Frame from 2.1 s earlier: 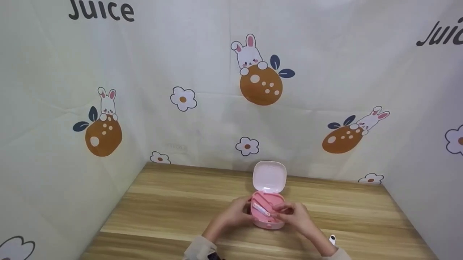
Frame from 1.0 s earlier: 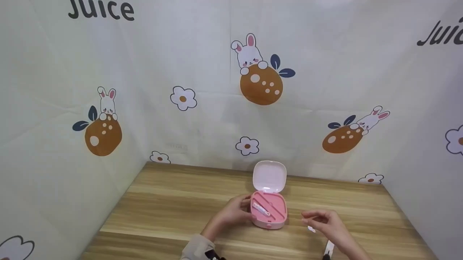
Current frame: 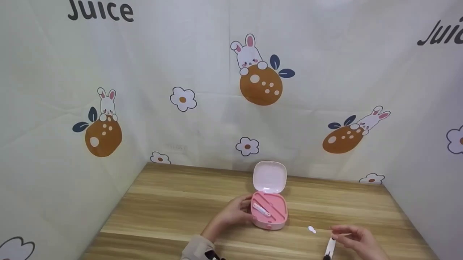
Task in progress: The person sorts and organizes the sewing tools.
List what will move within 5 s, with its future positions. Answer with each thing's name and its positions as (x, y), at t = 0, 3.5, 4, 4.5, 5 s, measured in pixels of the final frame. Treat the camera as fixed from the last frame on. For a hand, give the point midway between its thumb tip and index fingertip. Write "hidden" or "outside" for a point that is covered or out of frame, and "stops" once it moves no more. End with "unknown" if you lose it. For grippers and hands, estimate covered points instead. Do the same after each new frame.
orange thimble ring: hidden hidden (355, 259) (349, 253) (340, 243)

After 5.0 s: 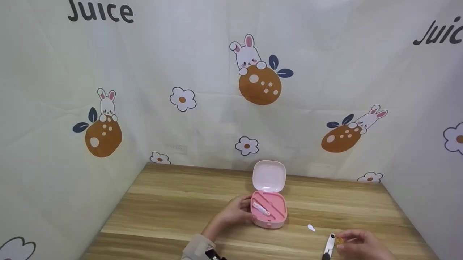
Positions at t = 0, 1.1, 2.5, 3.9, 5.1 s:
orange thimble ring: (339, 241) (318, 226) (298, 217) (282, 210) (270, 206)
right hand: (334, 245) (314, 231) (294, 221) (278, 213) (265, 211)

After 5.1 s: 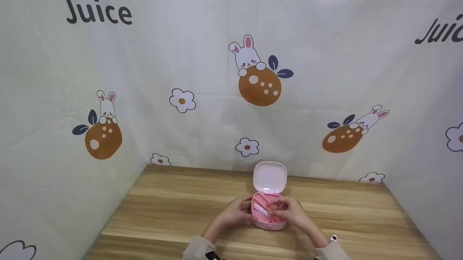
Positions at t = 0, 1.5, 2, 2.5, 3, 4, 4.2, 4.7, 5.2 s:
orange thimble ring: (271, 208) (262, 213) stops
right hand: (266, 212) (260, 215) (260, 216) (265, 212) (274, 213) (296, 225) (301, 229) (314, 243) (323, 254)

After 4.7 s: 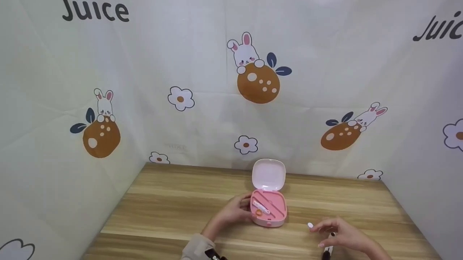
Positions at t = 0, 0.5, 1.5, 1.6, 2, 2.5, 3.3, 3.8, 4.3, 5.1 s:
white thread snips with black cap: (328, 247) (328, 247) (331, 245) (331, 245) (331, 246) (330, 247) (327, 243) (320, 236) (309, 224) (298, 213)
right hand: (313, 240) (322, 250) (323, 254) (324, 254) (324, 255) (324, 256) (323, 249) (316, 239) (307, 227) (296, 216)

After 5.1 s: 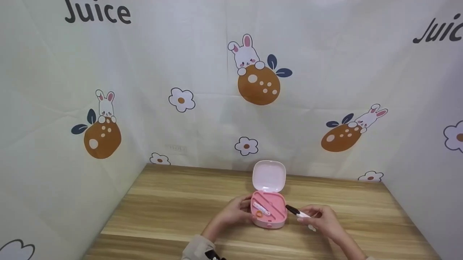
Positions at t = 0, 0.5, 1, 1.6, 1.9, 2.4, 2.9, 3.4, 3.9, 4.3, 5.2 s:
white thread snips with black cap: (299, 214) (290, 208) (283, 204) (275, 202) (271, 201) (269, 201) (268, 200) (267, 201) (269, 204) stops
right hand: (297, 218) (288, 213) (281, 209) (273, 206) (269, 205) (263, 204) (263, 205) (263, 206) (266, 205) (270, 206) (287, 212)

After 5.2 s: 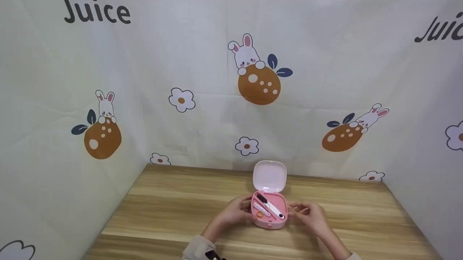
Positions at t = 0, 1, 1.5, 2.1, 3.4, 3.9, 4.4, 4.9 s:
small white needle threader: (313, 228) (313, 228) (313, 228) (311, 227) (311, 222) (307, 216) (301, 211) (292, 206)
right hand: (288, 213) (306, 225) (309, 229) (308, 229) (307, 226) (304, 220) (299, 217) (290, 211)

